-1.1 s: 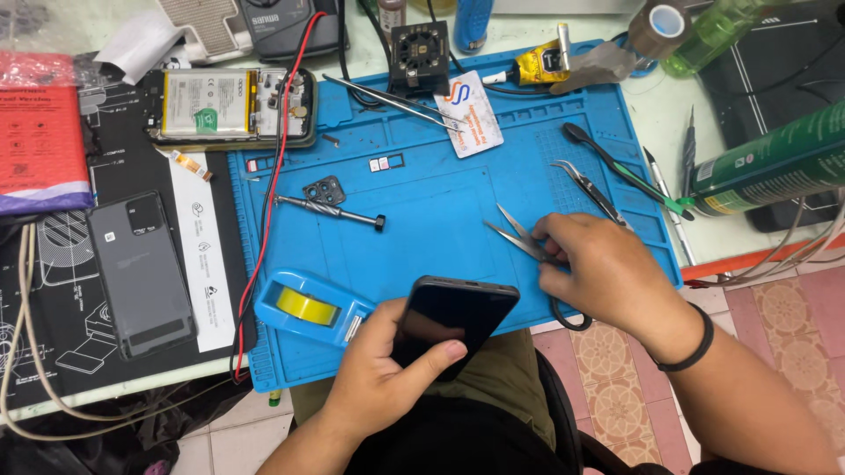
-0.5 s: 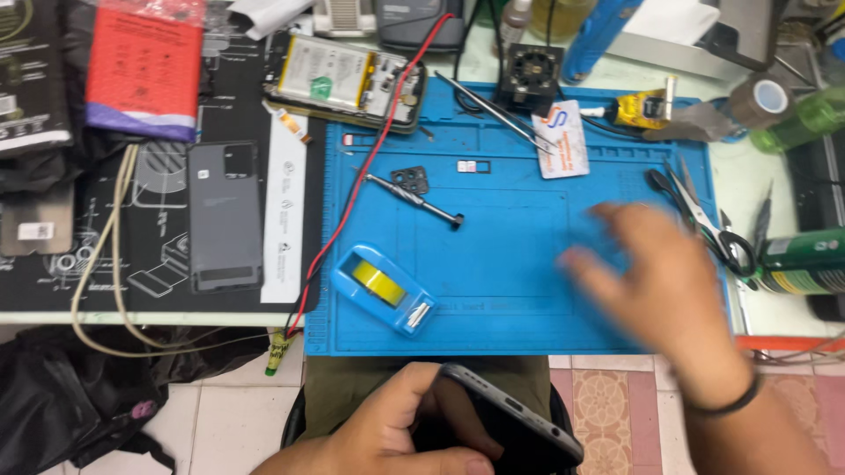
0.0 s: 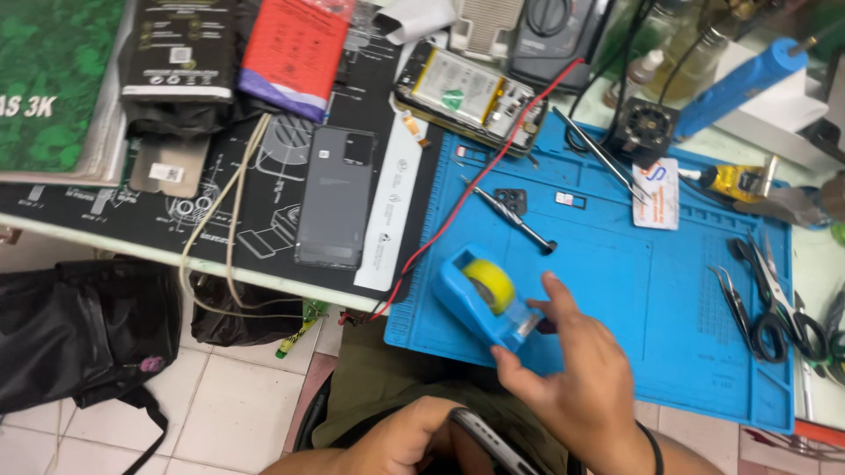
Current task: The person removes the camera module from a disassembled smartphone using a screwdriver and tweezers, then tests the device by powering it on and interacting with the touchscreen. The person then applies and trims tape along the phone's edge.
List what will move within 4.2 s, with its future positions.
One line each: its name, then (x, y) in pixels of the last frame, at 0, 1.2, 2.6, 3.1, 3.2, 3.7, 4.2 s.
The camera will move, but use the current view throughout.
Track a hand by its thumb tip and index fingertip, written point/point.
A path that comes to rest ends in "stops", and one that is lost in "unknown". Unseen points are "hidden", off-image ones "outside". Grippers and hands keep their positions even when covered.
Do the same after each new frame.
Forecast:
black smartphone: (486, 446) (513, 288) (573, 314) (604, 306) (609, 303) (621, 294) (583, 310)
blue tape dispenser with yellow tape: (486, 298) (417, 192) stops
left hand: outside/(477, 380) (548, 321)/(494, 228) (598, 354)/(568, 260) (609, 333)/(595, 236) (612, 321)/(589, 223) (630, 354)/(650, 229) (589, 361)/(645, 270)
right hand: (499, 346)/(551, 270) (573, 395)/(562, 368) (604, 380)/(616, 312) (646, 342)/(687, 266) (649, 325)/(689, 267) (661, 336)/(692, 311) (640, 374)/(629, 328)

